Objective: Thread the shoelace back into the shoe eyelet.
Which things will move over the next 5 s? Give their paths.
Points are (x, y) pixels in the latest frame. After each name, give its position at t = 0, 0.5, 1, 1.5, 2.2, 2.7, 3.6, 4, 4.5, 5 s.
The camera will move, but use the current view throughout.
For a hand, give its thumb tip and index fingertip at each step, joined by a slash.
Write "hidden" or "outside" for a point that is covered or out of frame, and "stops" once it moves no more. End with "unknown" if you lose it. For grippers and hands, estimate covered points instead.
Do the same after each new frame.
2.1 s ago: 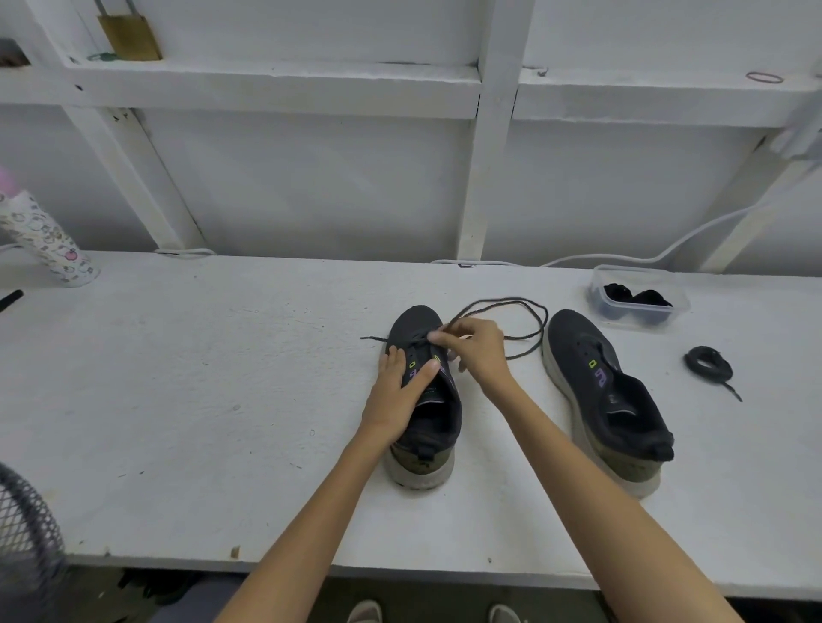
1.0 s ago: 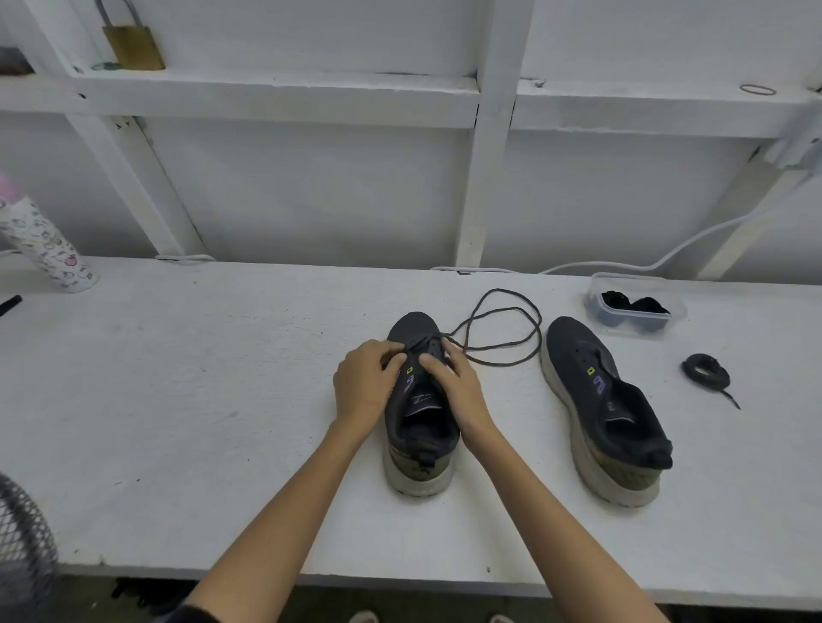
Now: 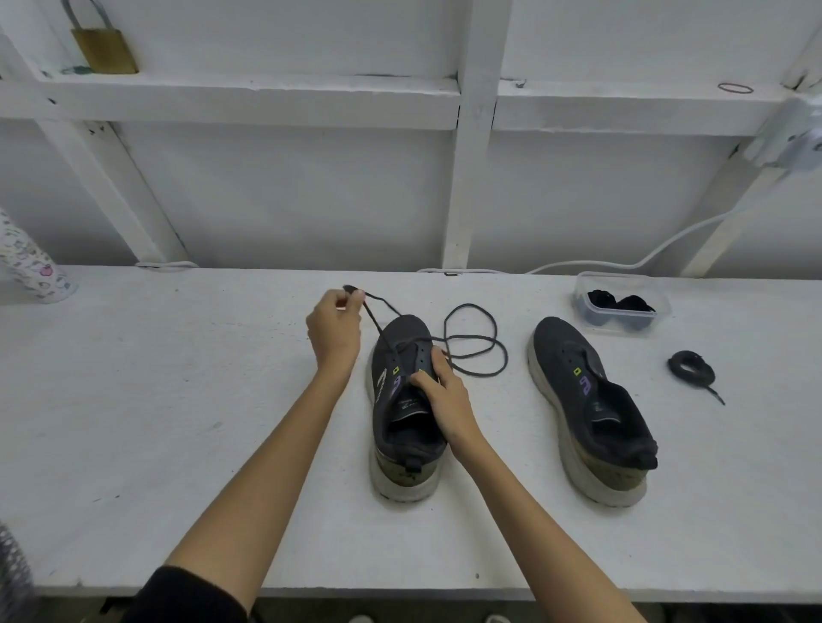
dark grey round shoelace: (443, 337) (439, 336) (433, 335) (416, 318) (404, 294) (388, 281) (369, 273) (372, 301) (412, 322) (416, 325)
left hand: (360, 291)/(359, 304) (370, 281)/(364, 293) (371, 296)/(365, 300) (363, 298)/(358, 312) (393, 344)/(386, 350) (388, 346)/(386, 349) (385, 336)/(385, 339) (411, 322)/(423, 330) (432, 322)/(453, 347) (433, 331)/(459, 343)
right hand: (407, 373)/(420, 347) (405, 374)/(417, 350) (409, 376)/(416, 347) (406, 374)/(416, 348) (404, 376)/(408, 354) (407, 377)/(409, 357) (413, 361)/(432, 334) (425, 343)/(418, 339) (439, 326)/(432, 327) (432, 344)/(427, 349)

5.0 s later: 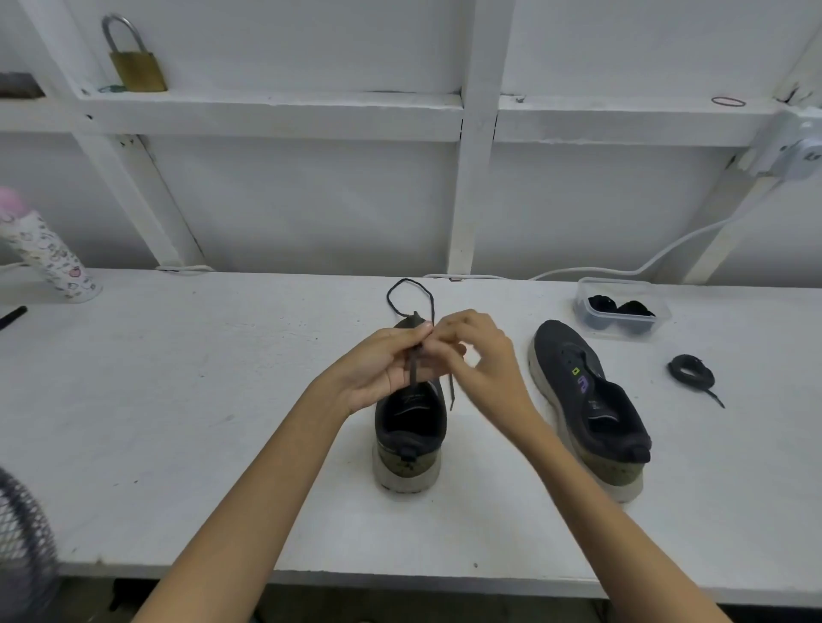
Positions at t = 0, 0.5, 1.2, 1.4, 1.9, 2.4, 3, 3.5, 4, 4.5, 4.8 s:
dark grey round shoelace: (417, 321) (427, 339) (413, 332) (413, 324) (422, 330) (412, 330) (419, 326) (428, 342) (417, 329) (427, 334) (424, 322)
left hand: (434, 327)/(459, 338) (439, 338)/(463, 343) (423, 315)/(445, 322) (411, 311)/(441, 318) (432, 306)/(454, 312) (422, 309)/(447, 311) (409, 279)/(454, 301) (414, 297)/(466, 333) (400, 279)/(448, 303) (405, 282)/(465, 324) (398, 271)/(456, 299)
right hand: (432, 338)/(428, 344) (438, 310)/(422, 309) (420, 314)/(423, 331) (415, 291)/(415, 298) (430, 311)/(421, 321) (420, 362)/(427, 376) (429, 361)/(430, 370) (436, 289)/(434, 303) (435, 365)/(443, 384) (441, 318)/(446, 331) (431, 368)/(441, 390)

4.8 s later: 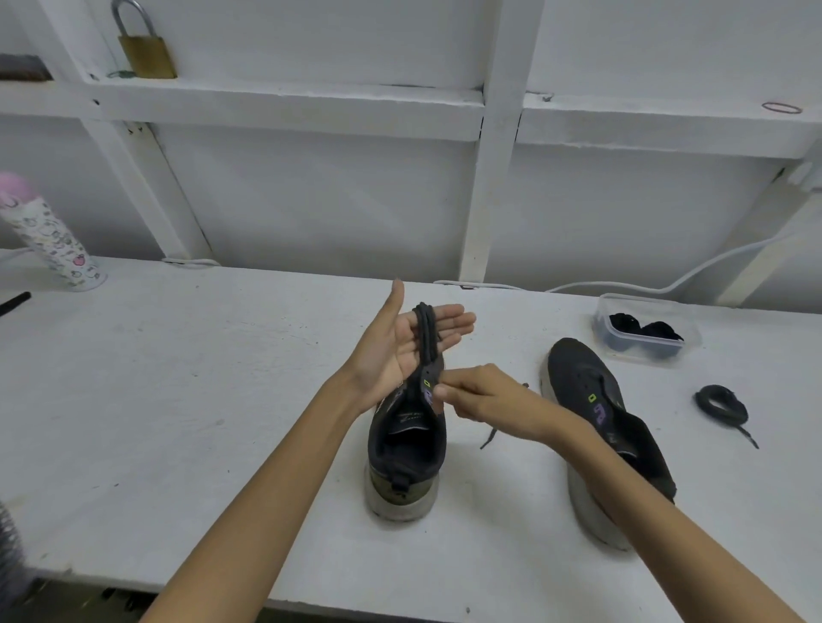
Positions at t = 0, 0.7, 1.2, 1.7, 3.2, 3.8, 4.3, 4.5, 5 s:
dark grey round shoelace: (426, 337) (440, 354) (425, 341) (442, 357) (435, 349) (440, 370) (448, 349) (470, 336) (627, 335)
left hand: (402, 280)/(463, 312) (412, 296)/(482, 343) (402, 289)/(458, 317) (417, 300)/(481, 346) (442, 322)/(430, 366) (460, 335)/(457, 364) (449, 324)/(449, 342) (467, 317)/(468, 331) (616, 324)/(611, 327)
right hand: (432, 387)/(441, 412) (452, 323)/(445, 331) (441, 385)/(438, 403) (452, 324)/(447, 328) (434, 370)/(454, 372) (455, 361)/(457, 347) (458, 350)/(455, 353) (482, 337)/(475, 336) (648, 337)/(647, 329)

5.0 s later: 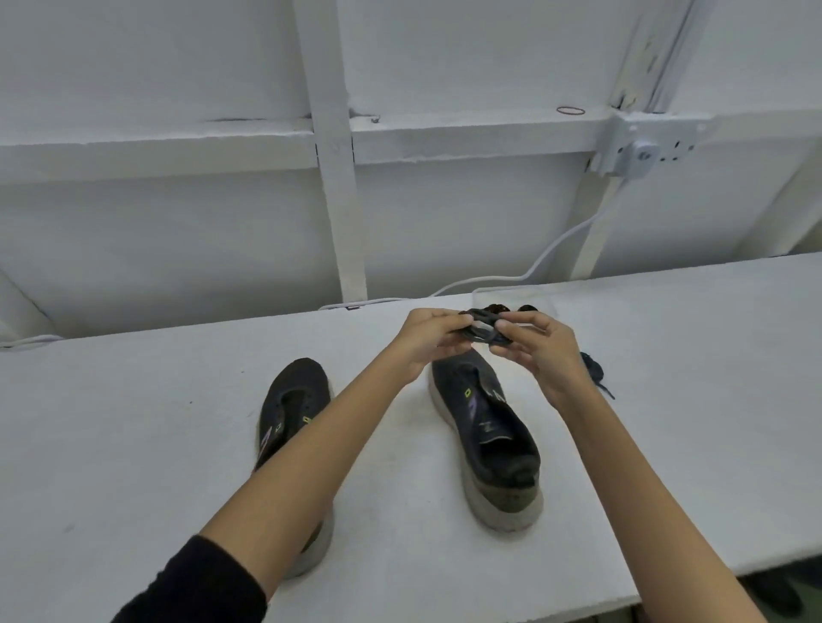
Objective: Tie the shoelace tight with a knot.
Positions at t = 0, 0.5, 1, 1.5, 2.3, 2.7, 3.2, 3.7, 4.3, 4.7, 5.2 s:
black sneaker: (290, 430) (290, 430) (290, 430) (290, 430) (290, 467) (262, 478) (265, 460) stops
black sneaker: (485, 434) (485, 434) (492, 424) (445, 435) (440, 437) (440, 437) (441, 438) (444, 448) stops
dark grey round shoelace: (484, 328) (529, 363) stops
left hand: (471, 320)/(471, 323) (518, 351)/(508, 359) (463, 356)/(440, 336) (425, 383)/(397, 375) (268, 428)/(283, 413) (226, 414)/(255, 426) (425, 400)/(417, 381) (432, 407)/(413, 390) (463, 297)/(472, 288) (495, 310)/(507, 298) (491, 305)/(496, 305)
right hand: (498, 326)/(498, 319) (543, 361)/(544, 358) (530, 361)/(533, 356) (461, 388)/(453, 381) (296, 414)/(304, 407) (286, 408)/(299, 383) (428, 383)/(433, 358) (434, 390)/(436, 364) (549, 301)/(535, 286) (536, 306)/(514, 299) (529, 308)/(523, 313)

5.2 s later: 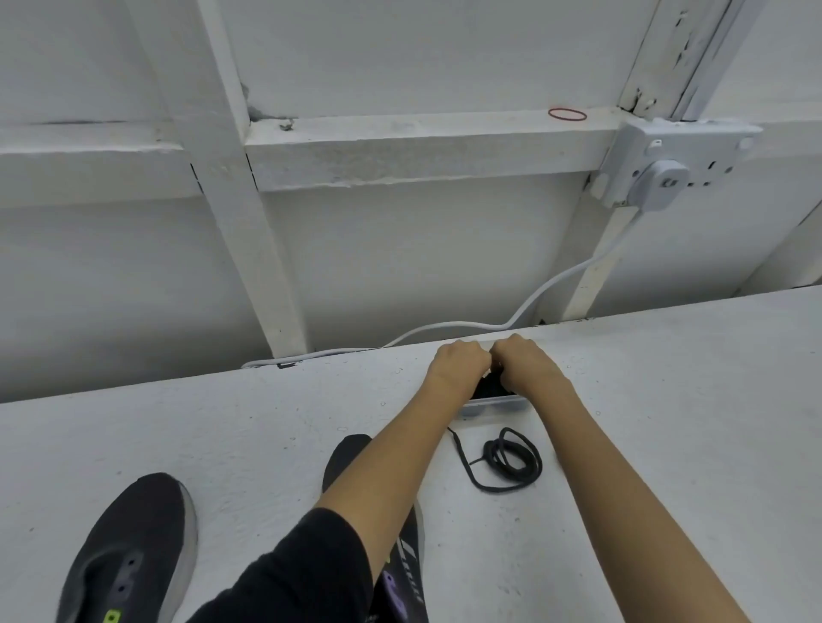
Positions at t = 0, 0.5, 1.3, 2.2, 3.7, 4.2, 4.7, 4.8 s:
flat black shoelace: (503, 383) (385, 346) (294, 402) (367, 339) (332, 482) (287, 480) (276, 357) (262, 282)
coiled flat black shoelace: (484, 387) (316, 366) (213, 460) stops
left hand: (462, 367)/(469, 363) (301, 342)/(314, 339) (282, 399)/(288, 379) (187, 367)/(198, 372) outside (279, 316)/(281, 339) (208, 146)/(207, 174) outside/(181, 0)
right hand: (511, 369)/(503, 373) (390, 336)/(382, 331) (295, 401)/(297, 394) (390, 312)/(389, 327) (560, 154)/(527, 169) (271, 281)/(280, 305) (445, 242)/(424, 273) (450, 176)/(419, 200)

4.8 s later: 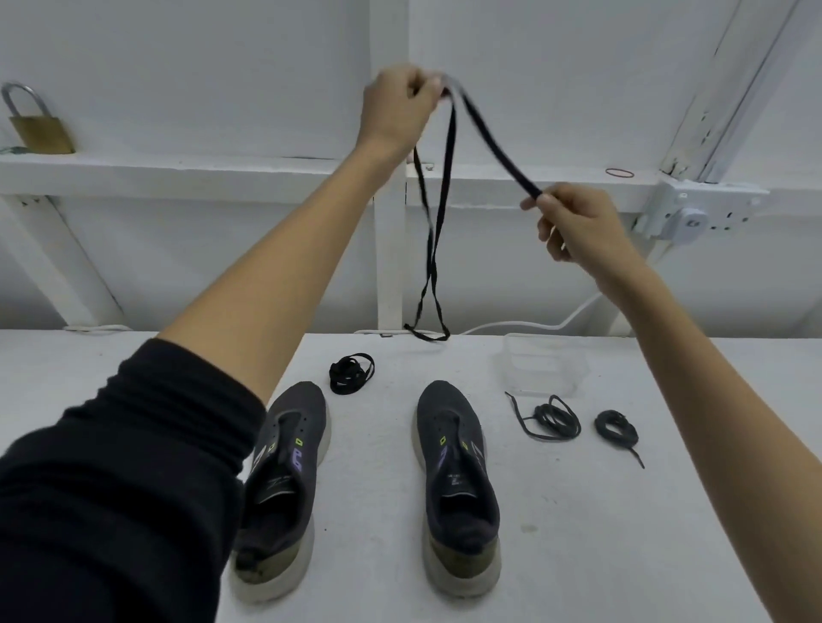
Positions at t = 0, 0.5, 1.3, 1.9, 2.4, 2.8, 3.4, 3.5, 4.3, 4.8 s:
flat black shoelace: (434, 244) (434, 337) (450, 328) (454, 327) (470, 339) stops
left hand: (432, 89)/(433, 113) (376, 269)/(370, 282) (431, 373)/(433, 370) (462, 373)/(460, 379) (448, 418)/(454, 417) (455, 423)/(460, 419) (456, 418)/(458, 417) (458, 418)/(458, 417) (438, 406)/(436, 408) (415, 398)/(434, 402)
right hand: (543, 198)/(523, 210) (533, 326)/(540, 327) (485, 390)/(491, 404) (466, 386)/(464, 387) (475, 427)/(471, 428) (482, 418)/(482, 427) (464, 433)/(471, 432) (460, 428)/(469, 429) (466, 426)/(463, 410) (452, 422)/(453, 417)

